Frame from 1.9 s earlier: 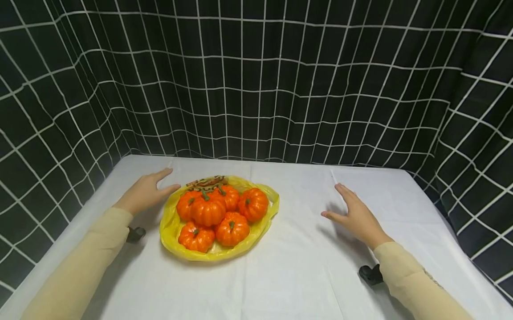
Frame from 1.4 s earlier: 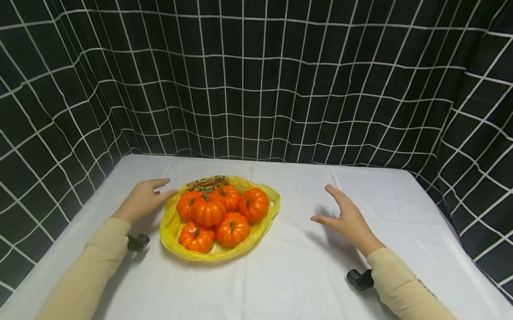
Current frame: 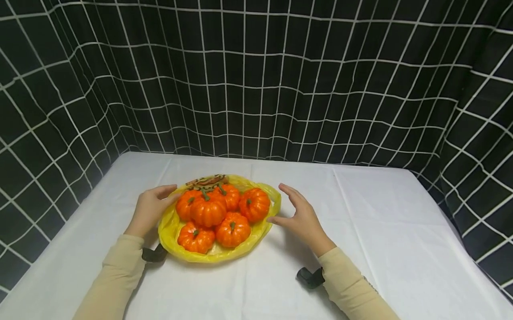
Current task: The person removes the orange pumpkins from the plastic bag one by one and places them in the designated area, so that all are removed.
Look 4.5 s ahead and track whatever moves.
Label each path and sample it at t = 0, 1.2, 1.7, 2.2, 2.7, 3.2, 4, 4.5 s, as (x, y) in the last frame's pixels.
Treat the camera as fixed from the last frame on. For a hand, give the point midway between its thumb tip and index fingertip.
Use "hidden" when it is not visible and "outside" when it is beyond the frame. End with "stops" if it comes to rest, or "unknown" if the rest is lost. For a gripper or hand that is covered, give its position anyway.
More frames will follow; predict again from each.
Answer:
small orange pumpkin: (255, 204) (253, 205) (254, 204) (260, 199) (286, 186) (306, 188) (305, 197) (305, 200)
right hand: (283, 198) (265, 199) (266, 199) (273, 193) (296, 184) (316, 185) (316, 194) (317, 196)

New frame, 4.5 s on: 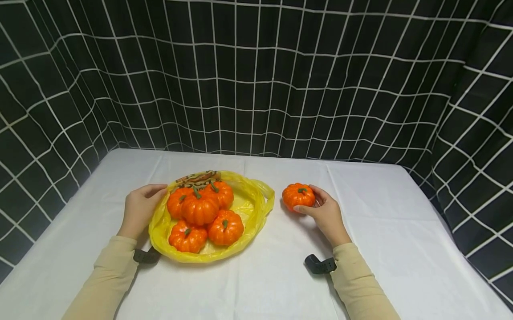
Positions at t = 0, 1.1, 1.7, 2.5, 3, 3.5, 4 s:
right hand: (310, 192) (311, 194) (316, 184) (266, 193) (243, 194) (227, 195) (221, 196)

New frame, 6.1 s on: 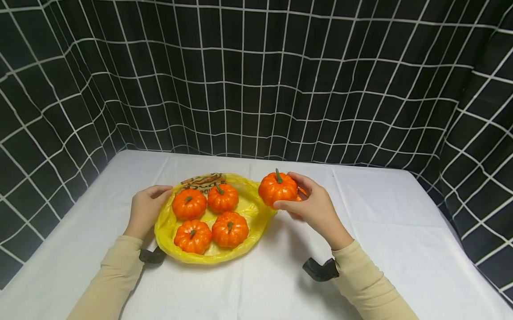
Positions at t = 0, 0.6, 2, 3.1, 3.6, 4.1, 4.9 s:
small orange pumpkin: (278, 189) (316, 189) (347, 198) (345, 206) stops
right hand: (290, 185) (326, 183) (354, 189) (353, 198) stops

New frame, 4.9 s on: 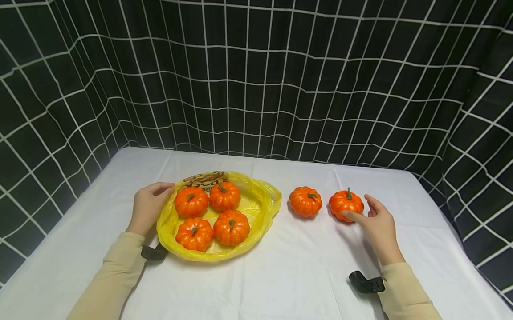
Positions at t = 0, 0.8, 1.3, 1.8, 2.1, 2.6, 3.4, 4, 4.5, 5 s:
small orange pumpkin: (232, 228) (232, 228) (232, 228) (232, 228) (232, 228) (231, 228) (232, 226) (239, 212) (269, 200) (314, 200)
right hand: (357, 198) (316, 201) (283, 207) (256, 214) (247, 215) (244, 217) (246, 216) (256, 206) (283, 196) (326, 195)

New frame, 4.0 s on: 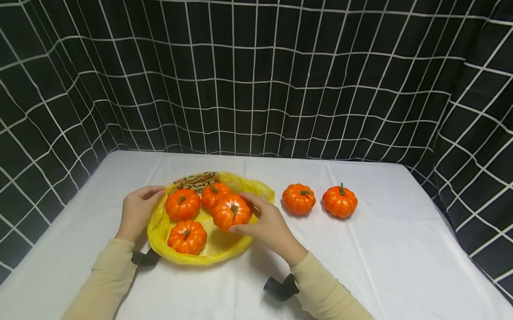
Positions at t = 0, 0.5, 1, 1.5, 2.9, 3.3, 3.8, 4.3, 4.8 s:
small orange pumpkin: (232, 212) (261, 199) (307, 197) (340, 193) (382, 202) (383, 206) stops
right hand: (248, 205) (275, 194) (318, 191) (350, 185) (389, 194) (389, 198) stops

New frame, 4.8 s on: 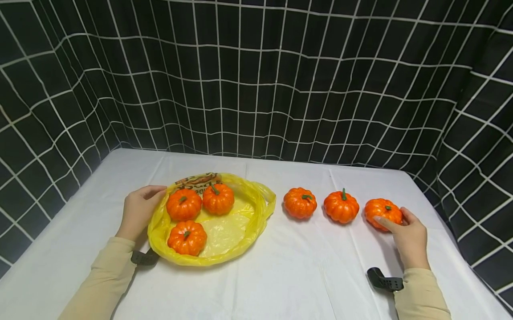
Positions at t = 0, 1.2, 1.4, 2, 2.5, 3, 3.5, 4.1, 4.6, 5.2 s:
small orange pumpkin: (188, 238) (188, 238) (188, 238) (188, 238) (188, 238) (188, 238) (188, 238) (188, 237) (194, 235) (225, 227)
right hand: (391, 206) (331, 193) (312, 199) (262, 207) (236, 212) (218, 220) (209, 224) (206, 227) (211, 221) (243, 217)

